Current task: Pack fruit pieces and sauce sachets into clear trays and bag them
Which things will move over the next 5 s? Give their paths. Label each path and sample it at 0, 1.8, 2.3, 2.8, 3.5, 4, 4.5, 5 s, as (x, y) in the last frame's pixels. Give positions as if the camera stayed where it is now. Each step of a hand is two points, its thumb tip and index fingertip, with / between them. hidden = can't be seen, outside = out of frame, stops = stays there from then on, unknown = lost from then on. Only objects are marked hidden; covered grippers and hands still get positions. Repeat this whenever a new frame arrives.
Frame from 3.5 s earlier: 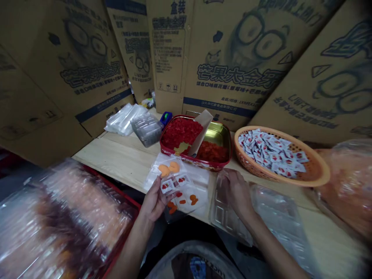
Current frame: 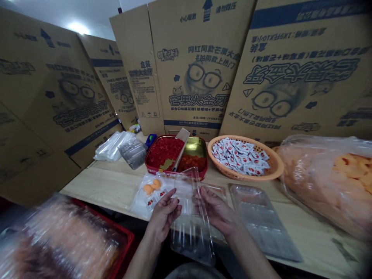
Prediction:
clear tray filled with fruit and sachets: (158, 197) (158, 197) (158, 197) (158, 197) (158, 197) (160, 200) (161, 201) (164, 205)
clear plastic tray lid: (192, 217) hidden hidden (203, 213) (194, 225) (214, 211) stops

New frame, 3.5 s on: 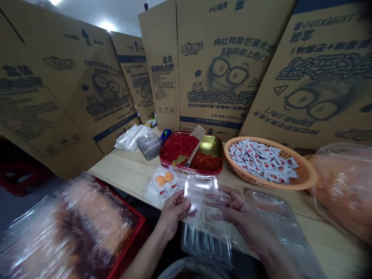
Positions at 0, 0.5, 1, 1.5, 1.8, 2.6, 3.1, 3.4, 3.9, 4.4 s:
clear tray filled with fruit and sachets: (167, 188) (171, 192) (172, 193) (175, 197) (205, 209) (239, 190) (239, 159) (238, 161) (227, 164) (220, 173)
clear plastic tray lid: (205, 219) (226, 212) stops
clear plastic bag: hidden hidden hidden hidden (171, 190) (189, 188) (193, 205) (192, 207) (195, 200) (199, 204)
left hand: (190, 200)/(187, 192) (160, 185)/(150, 178) (162, 190)/(153, 181) (164, 187)/(157, 180) (177, 178)/(179, 174) (178, 173)/(177, 178) (188, 199)/(182, 195) (187, 200)/(181, 196) (189, 196)/(182, 194) (190, 199)/(187, 195)
right hand: (221, 205)/(217, 188) (236, 194)/(243, 184) (176, 183)/(178, 181) (180, 185)/(182, 179) (207, 196)/(206, 191) (254, 187)/(255, 180) (254, 161)/(256, 154) (254, 164)/(258, 157) (246, 167)/(249, 158) (237, 171)/(236, 162)

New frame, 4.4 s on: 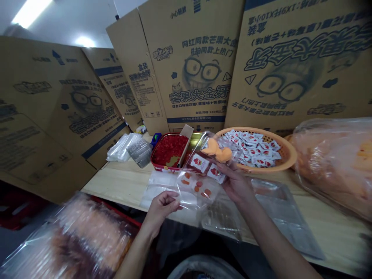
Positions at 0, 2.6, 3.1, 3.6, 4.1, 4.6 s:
clear compartment tray: (285, 217) (280, 216) (273, 220) (272, 222) (270, 220) (278, 224)
right hand: (217, 164)/(217, 156) (265, 186)/(258, 179) (261, 186)/(256, 182) (258, 186)/(252, 182) (263, 183)/(256, 182) (297, 172)/(287, 167)

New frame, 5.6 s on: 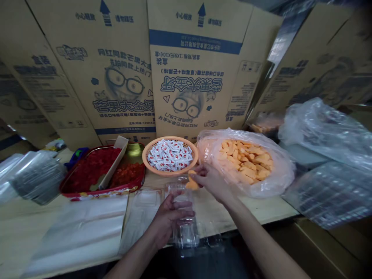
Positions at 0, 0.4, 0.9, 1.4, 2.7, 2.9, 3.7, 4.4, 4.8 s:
clear compartment tray: (183, 217) (183, 212) (180, 215) (157, 218) (123, 214) (126, 216) (109, 228) (92, 234) (72, 240)
orange mango slice: (192, 184) (181, 186) (177, 188) (152, 190) (115, 188) (117, 189) (103, 202) (84, 209) (61, 218)
orange mango slice: hidden hidden hidden (163, 188) (122, 183) (124, 185) (113, 196) (94, 203) (76, 209)
white and red sauce sachet: hidden hidden hidden hidden (123, 188) (117, 207) (101, 223) (84, 231) (60, 241)
white and red sauce sachet: hidden hidden hidden hidden hidden hidden hidden (100, 221) (84, 224)
left hand: (189, 211)/(181, 193) (185, 209)/(176, 192) (177, 210)/(173, 193) (150, 214)/(149, 197) (112, 220)/(116, 195) (112, 223)/(117, 197) (95, 243)/(101, 212) (75, 257)/(84, 219) (52, 264)/(58, 230)
right hand: (192, 172)/(197, 172) (197, 169)/(195, 167) (245, 158)/(243, 156) (170, 189)/(164, 189) (126, 183)/(130, 186) (123, 187)/(124, 189) (158, 153)/(160, 155) (92, 222)/(92, 228) (126, 177)/(125, 177)

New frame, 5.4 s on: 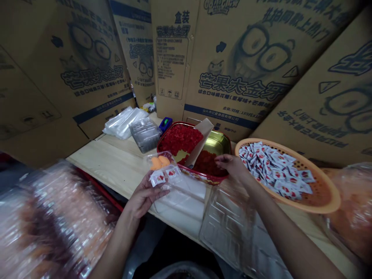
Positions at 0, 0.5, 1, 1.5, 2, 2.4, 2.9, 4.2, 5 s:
clear compartment tray: (169, 184) (170, 180) (167, 182) (165, 182) (166, 181) (165, 181) (162, 181) (156, 186) (165, 201)
orange mango slice: (155, 164) (156, 162) (155, 163) (151, 163) (153, 162) (151, 162) (148, 162) (144, 167) (157, 177)
orange mango slice: (164, 161) (164, 160) (163, 161) (159, 161) (161, 160) (159, 160) (157, 160) (152, 164) (166, 176)
white and red sauce sachet: (158, 178) (158, 176) (158, 176) (154, 177) (156, 176) (154, 176) (152, 175) (147, 181) (159, 194)
white and red sauce sachet: (171, 173) (173, 171) (171, 172) (168, 172) (170, 170) (168, 170) (166, 169) (161, 175) (174, 189)
small orange-red fruit piece: hidden (182, 183) (180, 184) (177, 185) (177, 184) (177, 183) (174, 183) (170, 189) (183, 208)
small orange-red fruit piece: hidden hidden hidden hidden (174, 184) (159, 201) (155, 201) (150, 209) (158, 227)
small orange-red fruit piece: hidden hidden hidden hidden hidden hidden hidden (164, 198) (176, 216)
left hand: (161, 191)/(157, 169) (160, 190)/(157, 169) (160, 189)/(157, 168) (157, 188)/(153, 169) (159, 187)/(156, 167) (157, 187)/(153, 168) (153, 187)/(149, 169) (148, 194)/(145, 174) (158, 209)/(156, 184)
right hand: (217, 162)/(215, 160) (185, 184)/(180, 183) (172, 192)/(168, 190) (211, 173)/(210, 172) (175, 186)/(174, 186) (208, 170)/(206, 170) (212, 165)/(208, 166) (169, 159)/(169, 159) (223, 191)/(221, 186)

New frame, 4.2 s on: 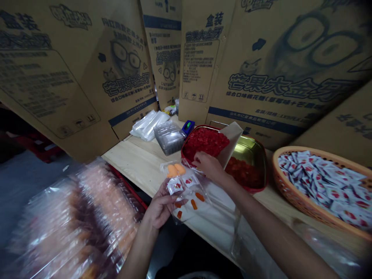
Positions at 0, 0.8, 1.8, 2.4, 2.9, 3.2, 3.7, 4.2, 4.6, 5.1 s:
clear plastic tray lid: hidden (262, 247) (233, 242) (232, 242) (262, 253) (286, 249) (295, 249) outside (317, 258) outside
clear compartment tray: (185, 191) (195, 208) (222, 234) (223, 236) (255, 248) (277, 245) (280, 243) (268, 265) (292, 246) (336, 186)
orange mango slice: (172, 170) (186, 182) hidden hidden (235, 202) (265, 201) (283, 203) (254, 210) (292, 197) outside
orange mango slice: (180, 168) (195, 182) hidden hidden (250, 207) (283, 211) (303, 217) (274, 217) (317, 211) outside
white and red sauce sachet: (176, 185) (188, 200) (213, 218) (212, 220) (237, 229) (261, 224) (269, 226) (254, 252) (280, 223) (328, 171)
white and red sauce sachet: (189, 181) (204, 197) hidden hidden (263, 238) (292, 241) (301, 250) (288, 261) (317, 246) (355, 201)
small orange-red fruit piece: (199, 196) (215, 219) hidden (245, 249) (280, 275) (302, 277) outside outside outside (315, 215)
small orange-red fruit piece: (180, 215) (190, 235) hidden (212, 261) (236, 275) (252, 258) (249, 258) outside (263, 263) (274, 178)
small orange-red fruit piece: (194, 205) (207, 226) (237, 256) (235, 260) outside (281, 278) (277, 277) outside (291, 277) (291, 201)
small red fruit piece: hidden (202, 215) (229, 241) (229, 245) (258, 265) (277, 260) (277, 262) outside (293, 264) (305, 194)
clear plastic bag: hidden hidden hidden hidden (196, 201) (196, 201) (228, 210) (239, 227) (242, 224) (243, 226)
left hand: (178, 198)/(172, 177) (189, 216)/(184, 189) (200, 210)/(207, 201) (211, 235)/(207, 203) (219, 214)/(218, 199) (211, 199)/(211, 194) (219, 197)/(218, 195) (240, 221)/(231, 202) (238, 218)/(227, 219) (238, 230)/(224, 223)
right hand: (195, 164)/(195, 164) (259, 205)/(254, 199) (196, 179)/(198, 178) (205, 179)/(206, 175) (262, 227)/(256, 219) (294, 235)/(291, 226) (307, 242)/(304, 232) (292, 248)/(279, 229) (327, 236)/(322, 227) outside

